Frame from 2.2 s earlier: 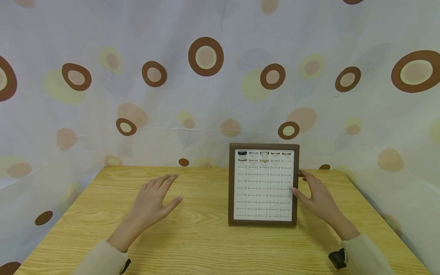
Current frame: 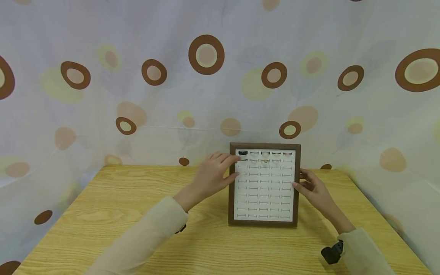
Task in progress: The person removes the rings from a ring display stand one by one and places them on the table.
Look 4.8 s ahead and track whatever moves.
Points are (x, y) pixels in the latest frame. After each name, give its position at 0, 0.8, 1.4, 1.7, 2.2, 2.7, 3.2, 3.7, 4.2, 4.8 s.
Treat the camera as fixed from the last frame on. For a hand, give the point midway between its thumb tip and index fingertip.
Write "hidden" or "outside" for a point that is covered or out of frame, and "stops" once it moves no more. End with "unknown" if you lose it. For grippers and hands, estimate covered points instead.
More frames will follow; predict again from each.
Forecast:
thin gold ring: (243, 160) (244, 160) (244, 160) (243, 160) (243, 160) (243, 160) (240, 162) (223, 167) (203, 181) (194, 196)
left hand: (244, 165) (248, 158) (249, 157) (248, 156) (249, 158) (248, 158) (247, 159) (230, 165) (212, 179) (204, 193)

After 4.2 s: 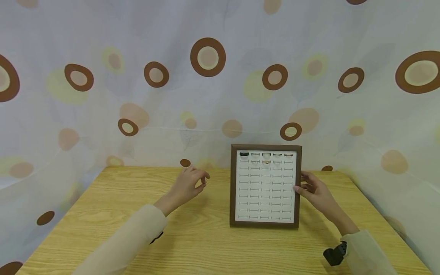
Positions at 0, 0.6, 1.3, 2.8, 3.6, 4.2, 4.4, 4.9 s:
thin gold ring: (205, 182) (196, 197) (195, 198) (195, 200) (195, 200) hidden hidden hidden
left hand: (213, 180) (205, 194) (205, 197) (226, 171) (243, 158) (247, 155) stops

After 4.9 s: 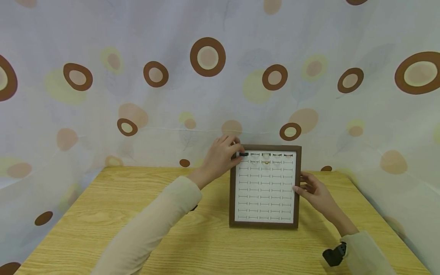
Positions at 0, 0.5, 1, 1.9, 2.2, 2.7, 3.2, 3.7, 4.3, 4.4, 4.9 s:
wide black ring: (243, 154) (243, 154) (243, 154) (243, 154) (244, 154) (243, 155) (242, 154) (241, 154) (233, 158) (227, 160) (213, 180)
left hand: (247, 155) (247, 154) (247, 154) (248, 155) (247, 155) (247, 155) (247, 154) (246, 155) (237, 158) (231, 161) (218, 180)

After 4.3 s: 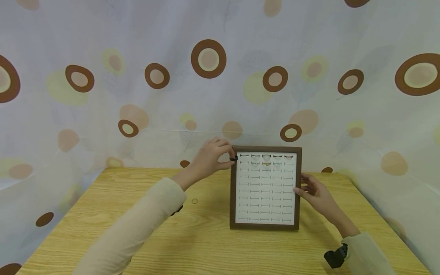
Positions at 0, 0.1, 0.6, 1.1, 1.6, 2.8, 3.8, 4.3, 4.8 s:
wide black ring: (234, 159) (228, 161) (214, 181) (205, 201) (203, 206) stops
left hand: (237, 159) (232, 162) (219, 181) (211, 200) (209, 207) (223, 183) (251, 169) (257, 164) (258, 162)

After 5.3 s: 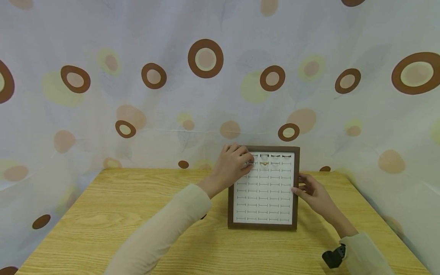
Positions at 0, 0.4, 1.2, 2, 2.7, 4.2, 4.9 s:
thin silver ring: (252, 163) (252, 163) (252, 163) (250, 163) (223, 172) (191, 210) (191, 210)
left hand: (256, 162) (256, 162) (256, 162) (255, 162) (228, 171) (198, 209) (202, 204)

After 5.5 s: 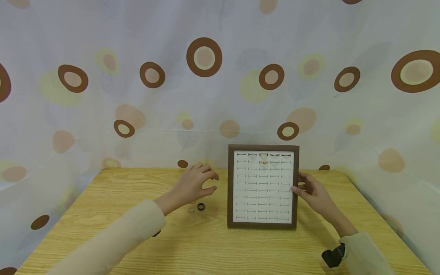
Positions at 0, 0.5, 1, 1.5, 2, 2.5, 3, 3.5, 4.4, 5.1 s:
thin metal ring: (252, 155) (252, 155) (252, 155) (252, 155) (253, 155) (253, 155) (251, 155) (249, 155) (236, 160) (197, 184)
left hand: (222, 182) (240, 167) (251, 158) (256, 155) (257, 153) (257, 153) (257, 154) (256, 154) (239, 161) (203, 183)

